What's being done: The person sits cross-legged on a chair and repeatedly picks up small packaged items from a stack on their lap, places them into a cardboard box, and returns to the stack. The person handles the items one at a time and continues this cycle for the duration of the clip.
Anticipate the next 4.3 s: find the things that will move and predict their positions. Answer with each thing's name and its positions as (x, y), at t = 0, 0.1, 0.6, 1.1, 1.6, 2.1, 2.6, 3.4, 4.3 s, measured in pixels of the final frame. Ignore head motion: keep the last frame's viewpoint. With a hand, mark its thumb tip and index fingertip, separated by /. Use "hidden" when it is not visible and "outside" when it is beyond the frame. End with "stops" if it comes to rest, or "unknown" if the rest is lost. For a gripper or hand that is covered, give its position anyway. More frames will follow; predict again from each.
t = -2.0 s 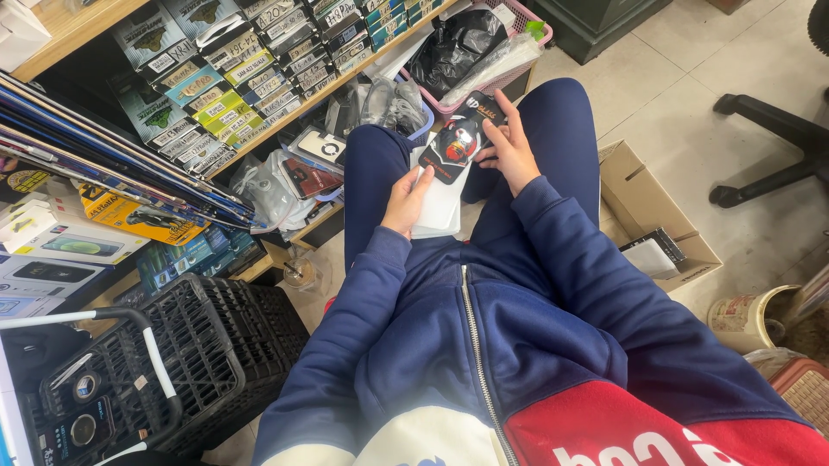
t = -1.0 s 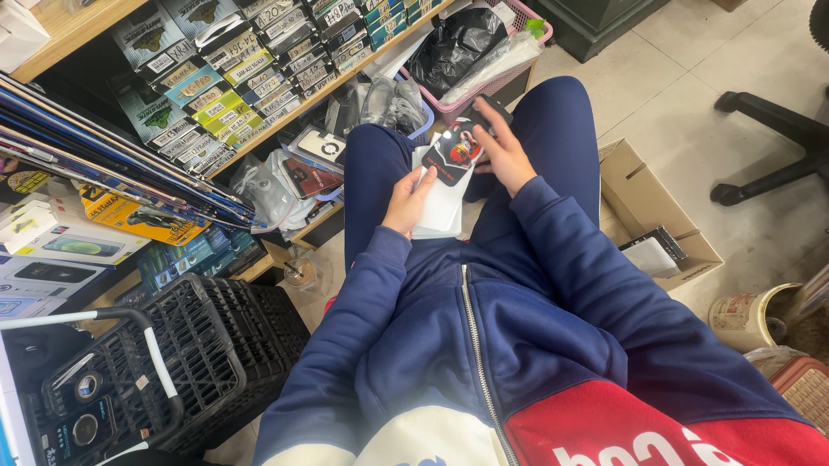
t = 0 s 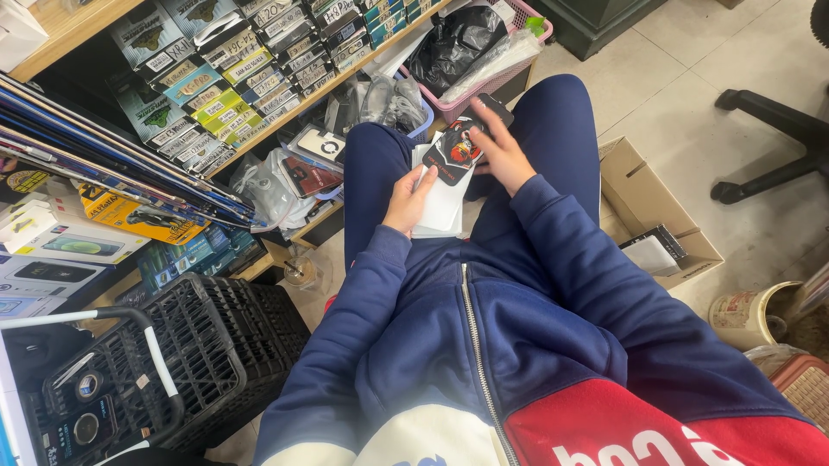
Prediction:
black HD Glass screen protector: (466, 138) (467, 139) (461, 132) (455, 135) (447, 127) (447, 130) (442, 124) (460, 133) (460, 132)
left hand: (444, 163)/(449, 174) (444, 163)/(449, 175) (433, 162)/(440, 164) (434, 158)/(441, 168) (422, 158)/(431, 164) (426, 156)/(434, 166) (418, 162)/(426, 168) (431, 164)/(438, 169) (431, 162)/(438, 171)
right hand: (469, 130)/(471, 101) (481, 124)/(491, 91) (443, 172)/(426, 158) (474, 130)/(479, 98) (449, 158)/(437, 157) (467, 134)/(462, 112) (446, 163)/(433, 167) (440, 178)/(424, 160) (441, 171)/(428, 149)

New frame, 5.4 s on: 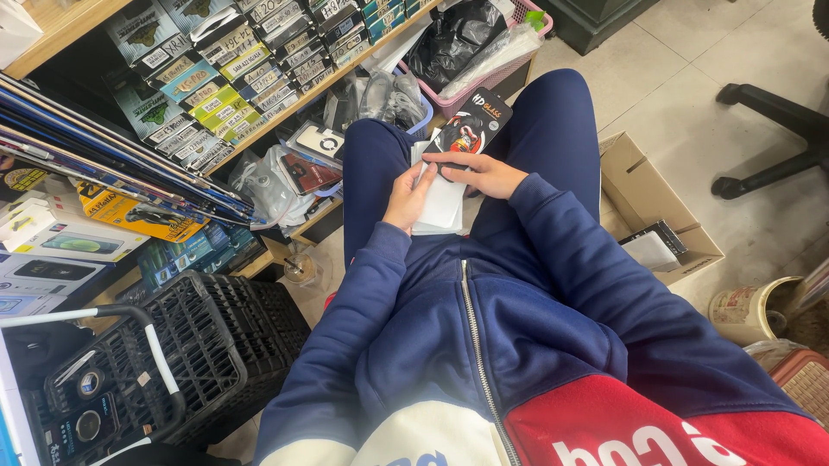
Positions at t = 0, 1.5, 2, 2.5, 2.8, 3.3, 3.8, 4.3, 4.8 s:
black HD Glass screen protector: (468, 132) (443, 123) (441, 120) (457, 131) (460, 128) (468, 137) (468, 133) (462, 135) (461, 129)
left hand: (440, 162)/(448, 167) (422, 150)/(430, 156) (419, 155)/(427, 161) (430, 163)/(440, 160) (431, 160)/(438, 163) (446, 164)/(451, 169) (442, 164)/(449, 170) (433, 164)/(443, 161) (435, 158)/(443, 163)
right hand: (442, 171)/(427, 155) (448, 153)/(435, 133) (447, 157)/(435, 162) (477, 122)/(490, 86) (440, 174)/(424, 153) (479, 118)/(492, 84) (441, 176)/(427, 158) (468, 130)/(478, 93) (458, 135)/(456, 111)

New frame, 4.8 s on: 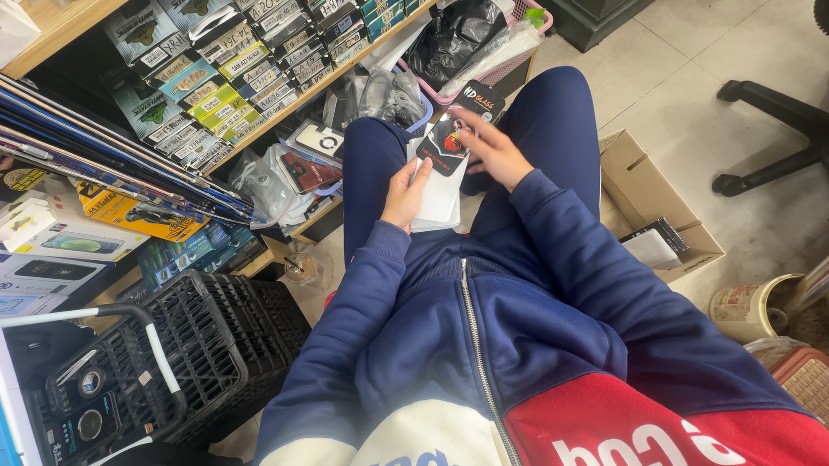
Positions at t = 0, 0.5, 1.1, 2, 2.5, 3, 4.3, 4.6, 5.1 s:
black HD Glass screen protector: (460, 127) (443, 121) (440, 119) (465, 129) (466, 132) (466, 129) (454, 128) (463, 130) (463, 133)
left hand: (434, 156)/(442, 161) (421, 151)/(430, 155) (419, 149)/(427, 152) (436, 157)/(442, 168) (440, 158)/(447, 166) (436, 157)/(443, 170) (433, 154)/(440, 162) (436, 157)/(442, 167) (433, 163)/(443, 163)
right hand: (457, 133)/(455, 108) (443, 155)/(431, 135) (455, 138)/(442, 137) (444, 162)/(430, 142) (456, 138)/(462, 97) (446, 158)/(432, 147) (477, 118)/(482, 88) (449, 149)/(443, 122) (485, 114)/(489, 87)

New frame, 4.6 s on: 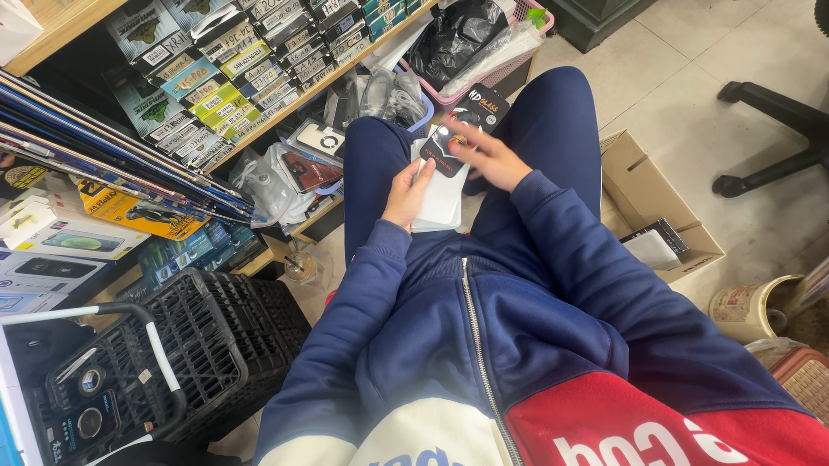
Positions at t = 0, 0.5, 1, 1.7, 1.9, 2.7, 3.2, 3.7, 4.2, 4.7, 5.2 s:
black HD Glass screen protector: (465, 128) (464, 132) (468, 126) (494, 99) (481, 106) (466, 131) hidden hidden hidden hidden hidden
white protective sleeve: (440, 194) (441, 193) (444, 192) (445, 195) (444, 196) (446, 200) (442, 196) (470, 158) (676, 166) (632, 253) (634, 253)
stack of white sleeved packets: (438, 203) (438, 202) (440, 202) (434, 193) (434, 193) (434, 195) (433, 189) (432, 187) (440, 183) (449, 183) (449, 183)
left hand: (438, 155)/(443, 166) (434, 162)/(445, 162) (446, 157)/(451, 161) (441, 160)/(443, 162) (443, 161)/(444, 163) (441, 166)/(449, 165) (443, 157)/(448, 163) (416, 154)/(439, 157) (423, 157)/(448, 161) (438, 157)/(459, 159) (439, 157)/(460, 159)
right hand: (450, 148)/(445, 121) (487, 113)/(492, 85) (476, 123)/(473, 122) (509, 99)/(501, 103) (493, 105)/(485, 110) (483, 119)/(485, 98) (460, 143)/(453, 145) (491, 115)/(491, 105) (727, 165)/(729, 166) (647, 256)/(649, 252) (655, 263)/(652, 256)

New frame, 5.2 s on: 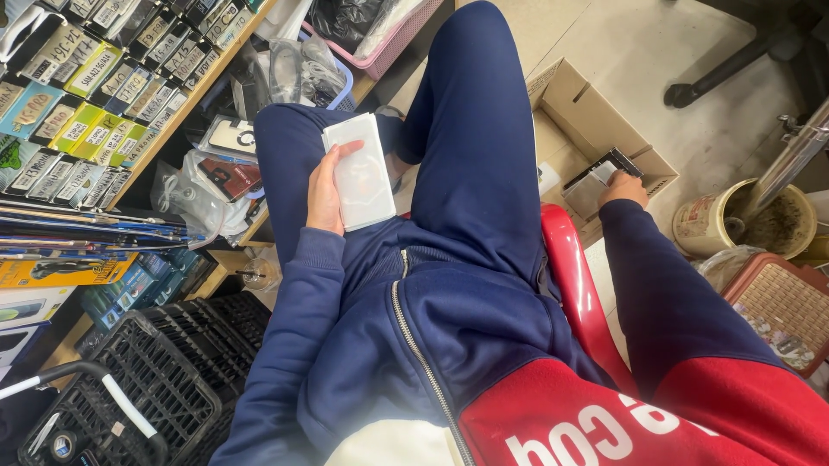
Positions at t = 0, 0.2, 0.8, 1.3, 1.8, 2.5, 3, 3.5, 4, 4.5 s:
stack of white sleeved packets: (359, 172) (359, 173) (355, 169) (359, 160) (364, 174) (370, 173) (364, 175) (354, 150) (368, 138) (348, 142)
black HD Glass screen protector: hidden hidden hidden hidden hidden hidden hidden (357, 88) (352, 49) (335, 60)
left hand: (339, 147)/(366, 142) (338, 148)/(365, 143) (346, 155)/(342, 129) (340, 140)/(329, 124) (360, 150)/(368, 155) (371, 155)/(373, 156) (364, 153)/(372, 164) (351, 128)/(361, 155) (357, 117)/(370, 125) (337, 124)/(351, 125)
right hand: (612, 194)/(609, 188) (621, 179)/(624, 171) (381, 77)/(377, 73) (373, 102)/(373, 89) (364, 117)/(367, 120) (365, 113)/(368, 116) (355, 109)/(359, 111) (362, 67)/(359, 76) (357, 48)/(352, 60) (343, 64)/(335, 66)

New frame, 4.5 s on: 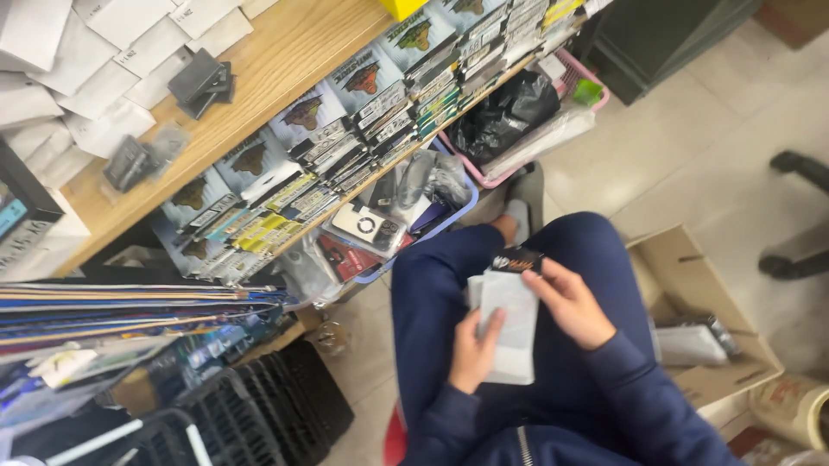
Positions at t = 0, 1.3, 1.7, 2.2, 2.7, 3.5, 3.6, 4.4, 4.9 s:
stack of white sleeved packets: (505, 328) (527, 378) (523, 374) (506, 361) (510, 387) (510, 384) (511, 383) (502, 369) (505, 379)
black HD Glass screen protector: (516, 264) (550, 284) (544, 295) (565, 280) (536, 321) (544, 325) (543, 320) (528, 317) (531, 316)
left hand: (500, 313)/(505, 305) (533, 361)/(530, 370) (527, 357)/(525, 363) (508, 344)/(509, 349) (517, 356)/(515, 365) (519, 350)/(517, 360) (519, 350)/(517, 360) (498, 337)/(500, 345) (507, 344)/(508, 354)
right hand: (526, 274)/(511, 265) (572, 283)/(553, 276) (547, 306)/(538, 300) (585, 283)/(574, 279) (554, 307)/(594, 269) (552, 311)/(556, 272) (554, 301)/(562, 265) (522, 349)/(510, 314) (552, 306)/(568, 266)

